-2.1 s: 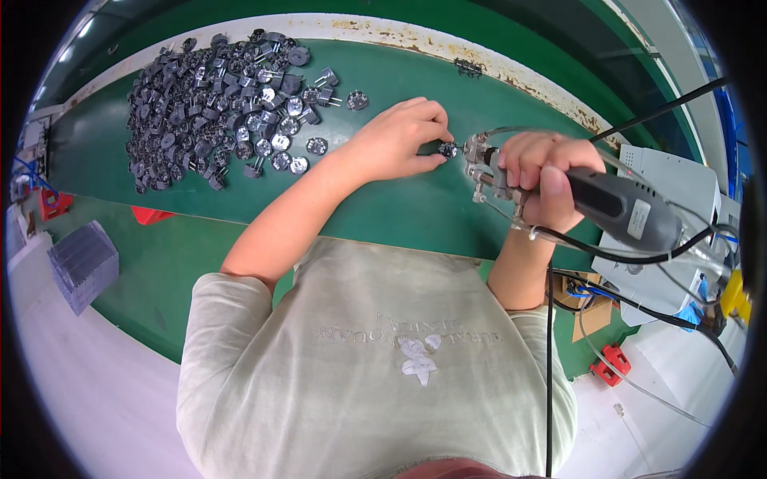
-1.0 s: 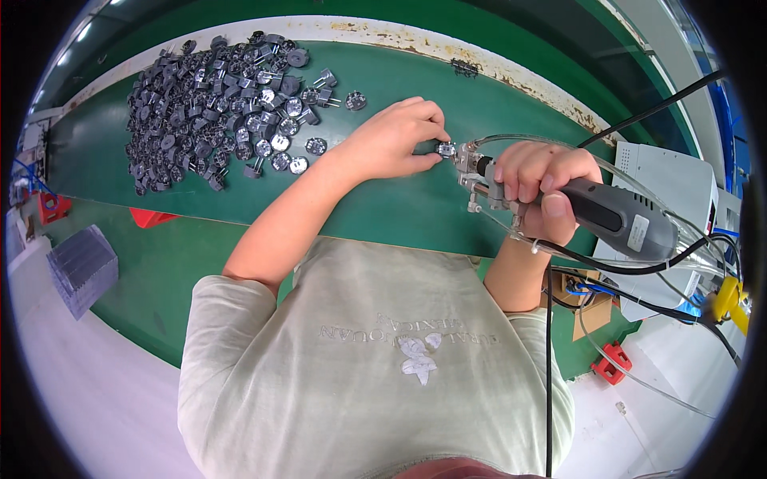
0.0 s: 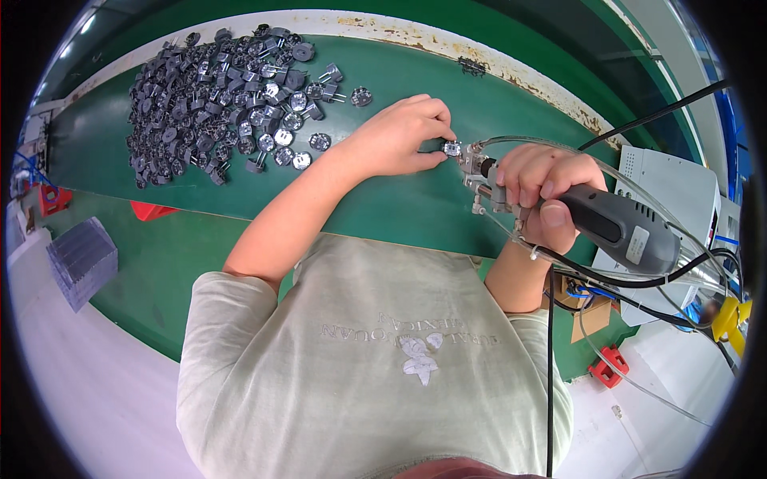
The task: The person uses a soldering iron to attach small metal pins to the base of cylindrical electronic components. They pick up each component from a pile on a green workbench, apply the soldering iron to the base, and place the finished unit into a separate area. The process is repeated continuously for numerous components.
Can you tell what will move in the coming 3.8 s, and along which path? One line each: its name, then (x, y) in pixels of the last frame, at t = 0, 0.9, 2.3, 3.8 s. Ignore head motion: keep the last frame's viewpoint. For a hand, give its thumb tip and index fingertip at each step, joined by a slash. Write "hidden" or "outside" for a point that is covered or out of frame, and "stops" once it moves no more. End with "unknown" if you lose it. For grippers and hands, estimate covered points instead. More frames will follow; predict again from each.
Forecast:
gray soldering iron with wire feeder: (602, 219) (645, 263) (604, 228) (605, 228)
round gray two-pin component: (452, 148) (459, 131) outside outside
round gray two-pin component: (361, 96) hidden (446, 157) (445, 159)
left hand: (438, 156)/(449, 140) (431, 132)/(437, 114) (437, 168)/(445, 148) (435, 164)/(444, 148)
right hand: (542, 211)/(551, 189) (596, 265)/(602, 227) (556, 216)/(559, 196) (548, 219)/(553, 197)

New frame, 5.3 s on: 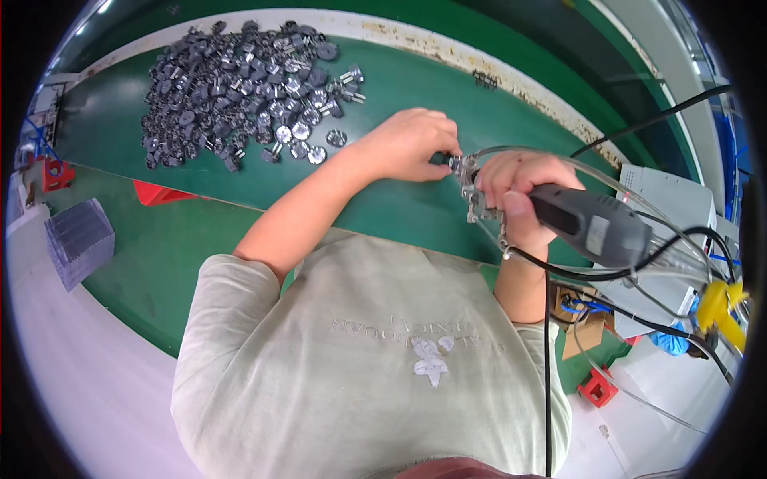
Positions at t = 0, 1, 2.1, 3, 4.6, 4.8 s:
gray soldering iron with wire feeder: (575, 217) (601, 223) (615, 238) (610, 238) (605, 239) (604, 238)
round gray two-pin component: (453, 162) outside outside hidden hidden hidden
left hand: (446, 168)/(453, 155) (391, 95)/(381, 56) (440, 164)/(455, 147) (456, 176)/(467, 157) stops
right hand: (492, 194)/(515, 190) (547, 217)/(560, 186) (561, 231)/(578, 201) (576, 231)/(573, 205) (559, 226)/(562, 210) (561, 228)/(559, 209)

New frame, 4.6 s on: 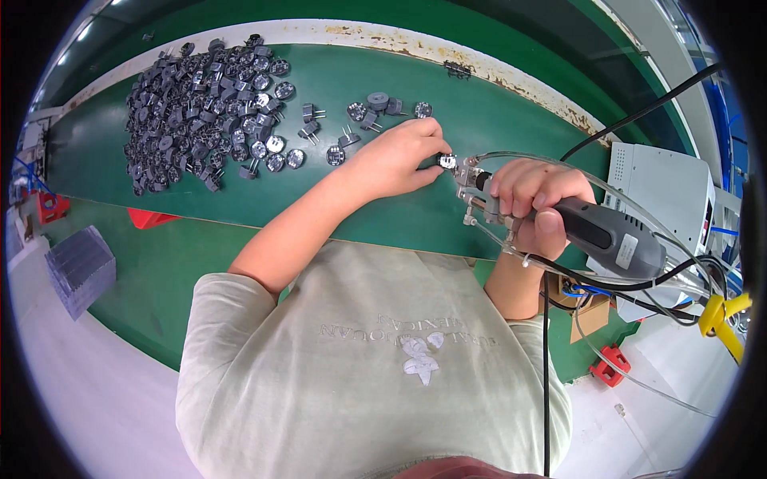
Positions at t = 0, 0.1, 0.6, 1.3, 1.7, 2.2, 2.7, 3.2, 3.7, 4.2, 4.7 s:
gray soldering iron with wire feeder: (591, 229) (590, 227) (551, 208) (612, 212) (612, 229) (598, 222) (596, 222) (597, 221) (582, 197) (604, 238) (592, 227)
round gray two-pin component: (447, 160) (446, 160) (447, 167) outside stops
round gray two-pin component: (422, 110) (422, 110) (422, 110) (422, 110) (448, 160) stops
left hand: (435, 171)/(447, 152) (434, 171)/(446, 153) (436, 172)/(445, 159) (422, 112)/(414, 84) (435, 171)/(447, 153) stops
right hand: (538, 220)/(542, 200) (540, 222)/(539, 199) (469, 200)/(494, 187) (558, 200)/(573, 181) (560, 210)/(569, 198) (541, 198)/(554, 189) (537, 203)/(552, 191) (552, 208)/(551, 194) (500, 170)/(521, 173) (559, 230)/(555, 207) (544, 217)/(541, 198)

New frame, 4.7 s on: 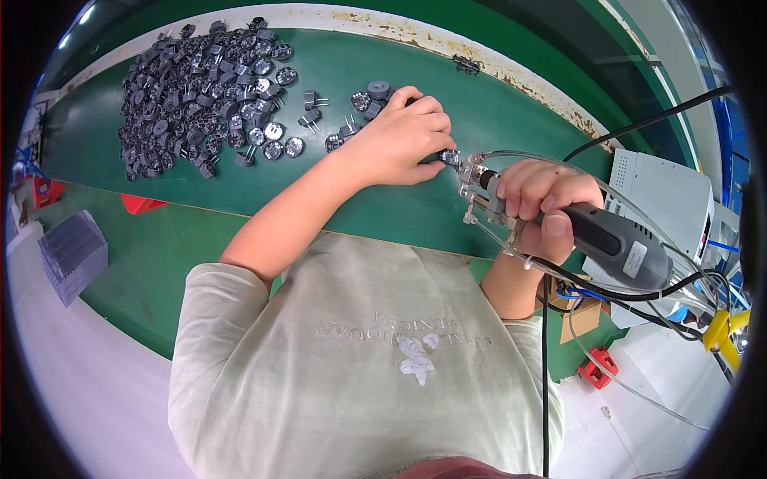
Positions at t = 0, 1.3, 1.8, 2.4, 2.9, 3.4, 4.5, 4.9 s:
gray soldering iron with wire feeder: (599, 237) (607, 231) (605, 245) (617, 254) (602, 237) (590, 226) (598, 236) (598, 241)
round gray two-pin component: (449, 157) outside outside outside outside outside hidden hidden
round gray two-pin component: hidden (392, 97) (444, 134) (442, 154) (445, 155) stops
left hand: (438, 165)/(446, 149) (419, 27)/(415, 3) (436, 147)/(447, 126) (438, 168)/(444, 142) (439, 165)/(449, 148) stops
right hand: (552, 224)/(549, 204) (551, 215)/(570, 189) (547, 235)/(565, 201) (571, 251)/(574, 213) (556, 216)/(556, 199) (525, 182)/(538, 182) (546, 223)/(547, 201) (552, 229)/(554, 208)

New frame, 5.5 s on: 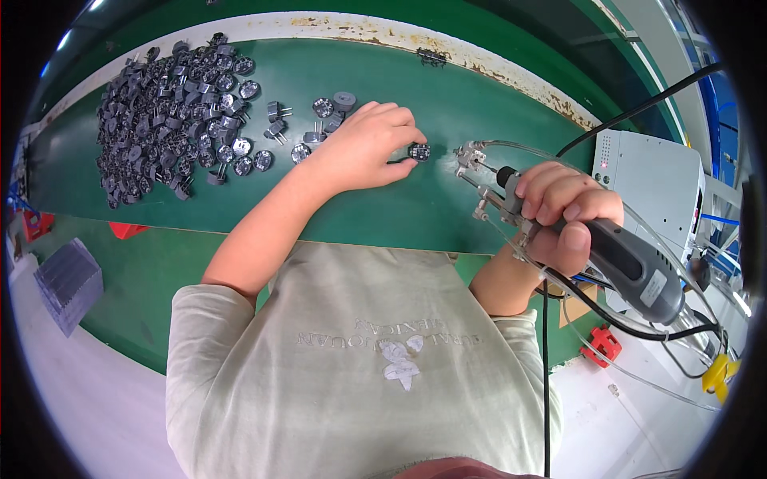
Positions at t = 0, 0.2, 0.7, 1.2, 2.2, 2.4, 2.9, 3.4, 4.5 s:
gray soldering iron with wire feeder: (609, 249) (610, 247) (596, 242) (618, 246) (614, 251) (619, 253) (606, 257) (581, 246) (563, 216)
left hand: (409, 162)/(418, 143) (409, 162)/(419, 144) (410, 162)/(419, 144) (420, 166)/(433, 139) (428, 123)/(427, 119) (432, 60)/(428, 55) (410, 163)/(429, 138) (405, 165)/(418, 143) (405, 165)/(417, 147)
right hand: (570, 242)/(577, 213) (572, 246)/(576, 215) (568, 235)/(565, 214) (615, 263)/(608, 228) (617, 272)/(605, 229) (615, 264)/(604, 222) (564, 250)/(569, 220) (536, 247)/(538, 214) (470, 196)/(491, 190)

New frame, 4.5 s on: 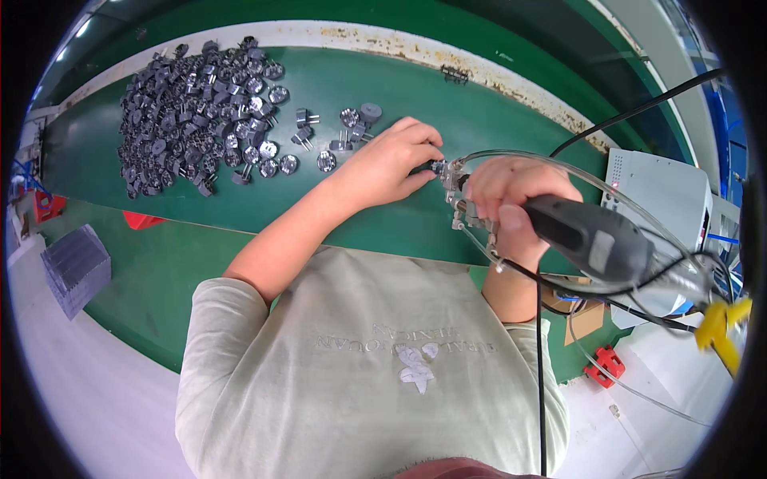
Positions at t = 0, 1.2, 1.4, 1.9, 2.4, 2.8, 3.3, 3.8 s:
gray soldering iron with wire feeder: (573, 231) (618, 255) (620, 265) (613, 269) (606, 271) (599, 270) (590, 259) (584, 250)
round gray two-pin component: (440, 168) outside outside outside outside outside outside hidden
round gray two-pin component: (370, 113) hidden hidden hidden (423, 156) (433, 163) stops
left hand: (426, 177)/(438, 160) (428, 155)/(444, 143) (428, 162)/(446, 154) (420, 158)/(435, 142) (417, 162)/(435, 140) (429, 178)/(438, 153) (423, 178)/(430, 157) (421, 176)/(429, 158)
right hand: (488, 209)/(508, 204) (589, 275)/(580, 219) (591, 286)/(583, 231) (572, 289)/(573, 233) (566, 278)/(563, 229) (547, 268)/(553, 234) (539, 238)/(543, 220) (529, 232)/(536, 211)

